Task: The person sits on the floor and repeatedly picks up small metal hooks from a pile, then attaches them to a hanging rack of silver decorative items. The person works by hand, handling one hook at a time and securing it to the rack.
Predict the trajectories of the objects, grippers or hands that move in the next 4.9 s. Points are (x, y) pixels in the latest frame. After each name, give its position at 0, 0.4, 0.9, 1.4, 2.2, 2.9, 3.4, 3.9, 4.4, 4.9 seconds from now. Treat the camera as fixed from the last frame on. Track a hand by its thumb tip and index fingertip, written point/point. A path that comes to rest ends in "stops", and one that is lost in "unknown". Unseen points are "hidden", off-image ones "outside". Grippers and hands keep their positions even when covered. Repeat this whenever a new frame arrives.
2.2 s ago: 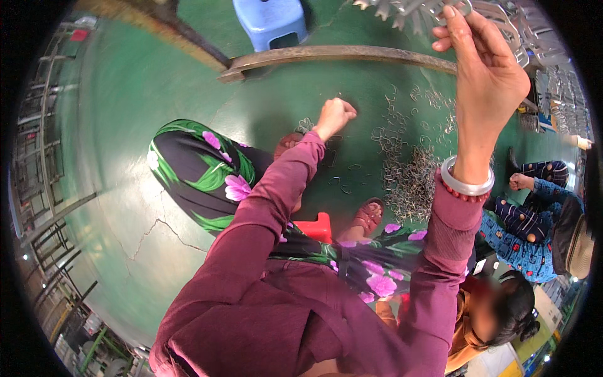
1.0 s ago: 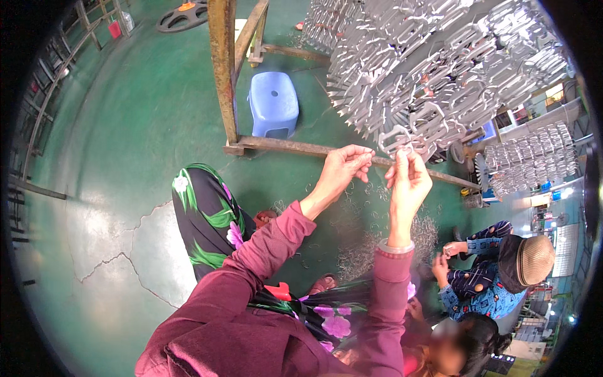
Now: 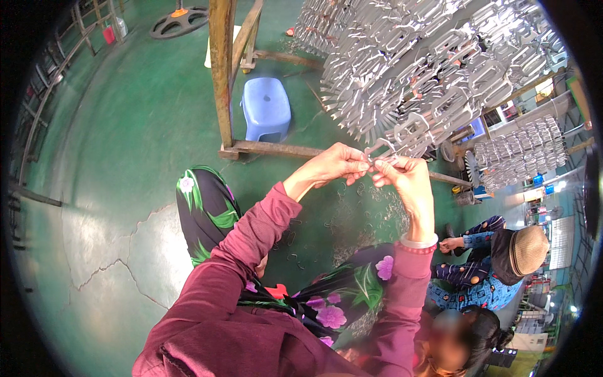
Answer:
silver metal oval link: (379, 151) (387, 135) (384, 125) (379, 122) (381, 127) (378, 126) (374, 125) hidden hidden hidden
small wire hook: (369, 164) (367, 154) (363, 143) (360, 133) (364, 140) (360, 139) hidden hidden hidden hidden
left hand: (369, 167)/(368, 173) (346, 152)/(351, 150) (346, 125)/(351, 128) (350, 127)/(351, 130) (351, 134)/(355, 134) (349, 132)/(353, 133) (347, 133)/(350, 136) (343, 131)/(344, 123) (340, 126)/(340, 106) (339, 126)/(336, 103)
right hand: (378, 162)/(374, 162) (383, 142)/(383, 145) (376, 133)/(378, 134) (369, 133)/(371, 131) (373, 143)/(376, 133) (371, 137)/(374, 127) (371, 134)/(369, 135) (387, 162)/(388, 152) (382, 123)/(399, 124) (376, 127)/(391, 127)

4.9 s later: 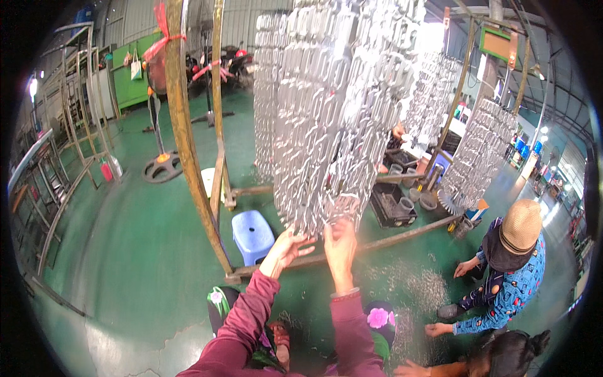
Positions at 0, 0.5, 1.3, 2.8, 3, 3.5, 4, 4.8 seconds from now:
silver metal oval link: (339, 221) (344, 220) (362, 256) (349, 223) (351, 220) (345, 220) (344, 223) hidden
left hand: (305, 236)/(300, 220) (308, 238)/(307, 222) (309, 238)/(305, 221) (314, 238)/(311, 235) (311, 238)/(309, 234) (311, 237)/(312, 231) (309, 240)/(312, 239) (300, 318)/(301, 316)
right hand: (327, 227)/(340, 221) (333, 221)/(345, 221) (367, 271)/(371, 261) (348, 235)/(350, 231) (349, 232)/(352, 230) (338, 226)/(340, 225) (341, 228)/(341, 229) (337, 228)/(341, 234)

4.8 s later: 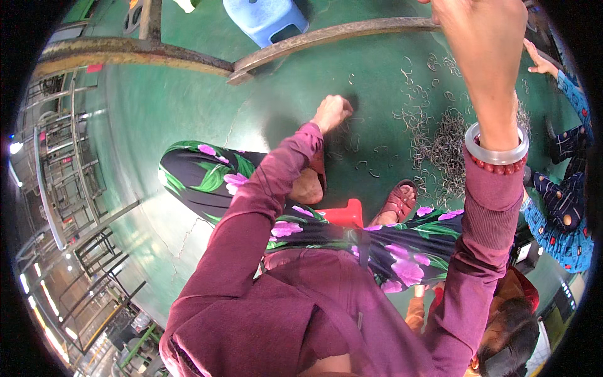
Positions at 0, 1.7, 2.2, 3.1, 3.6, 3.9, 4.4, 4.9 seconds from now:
small wire hook: hidden hidden hidden hidden (416, 8) outside (433, 11) (421, 1)
left hand: (349, 113)/(350, 110) (360, 124)/(362, 120) (362, 139)/(364, 137) (376, 135)/(376, 131) (406, 19)/(416, 18) outside (427, 13)/(435, 18) (417, 13)/(424, 17)

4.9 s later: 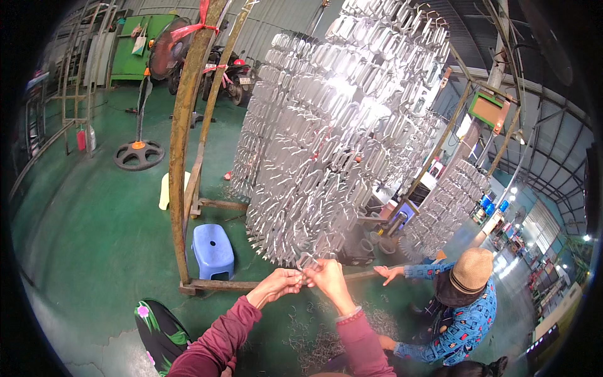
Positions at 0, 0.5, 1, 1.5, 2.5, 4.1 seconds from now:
small wire hook: (303, 274) (300, 271) (297, 267) (294, 263) (297, 267) hidden
left hand: (301, 279)/(303, 281) (289, 280)/(295, 278) (281, 265)/(286, 265) (282, 263)/(286, 263) (287, 268)/(291, 266) (279, 270)/(281, 259)
right hand: (305, 270)/(308, 272) (309, 262)/(312, 263) (306, 257)/(311, 252) (302, 259)/(305, 252) (306, 264)/(309, 256) (318, 256)/(317, 246)

